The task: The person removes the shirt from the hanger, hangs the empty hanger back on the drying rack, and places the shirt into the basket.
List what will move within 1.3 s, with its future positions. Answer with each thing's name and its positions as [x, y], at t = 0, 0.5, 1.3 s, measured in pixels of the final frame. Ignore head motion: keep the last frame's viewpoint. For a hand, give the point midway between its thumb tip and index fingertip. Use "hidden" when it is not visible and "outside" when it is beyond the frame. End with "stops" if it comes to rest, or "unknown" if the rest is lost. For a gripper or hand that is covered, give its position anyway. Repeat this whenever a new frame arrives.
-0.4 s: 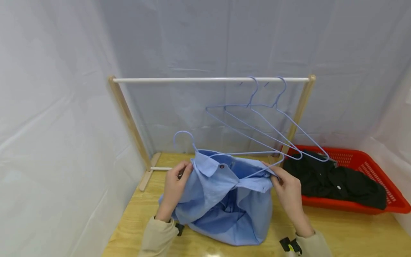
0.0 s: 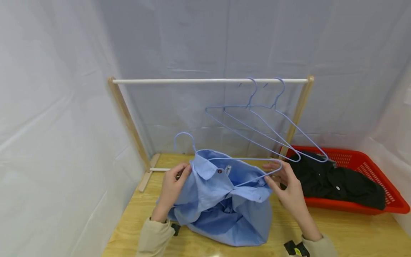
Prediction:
light blue wire hanger: [213, 161] [219, 171] [239, 176]
left hand: [187, 167] [194, 171] [200, 175]
right hand: [260, 169] [253, 174] [256, 174]

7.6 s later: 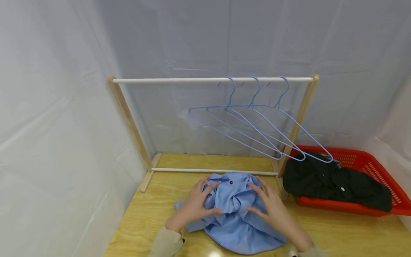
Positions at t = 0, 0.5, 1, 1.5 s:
light blue shirt: [234, 211] [232, 213] [230, 203] [230, 201]
left hand: [215, 194] [219, 211] [220, 204] [218, 196]
right hand: [241, 194] [238, 214] [227, 199] [228, 196]

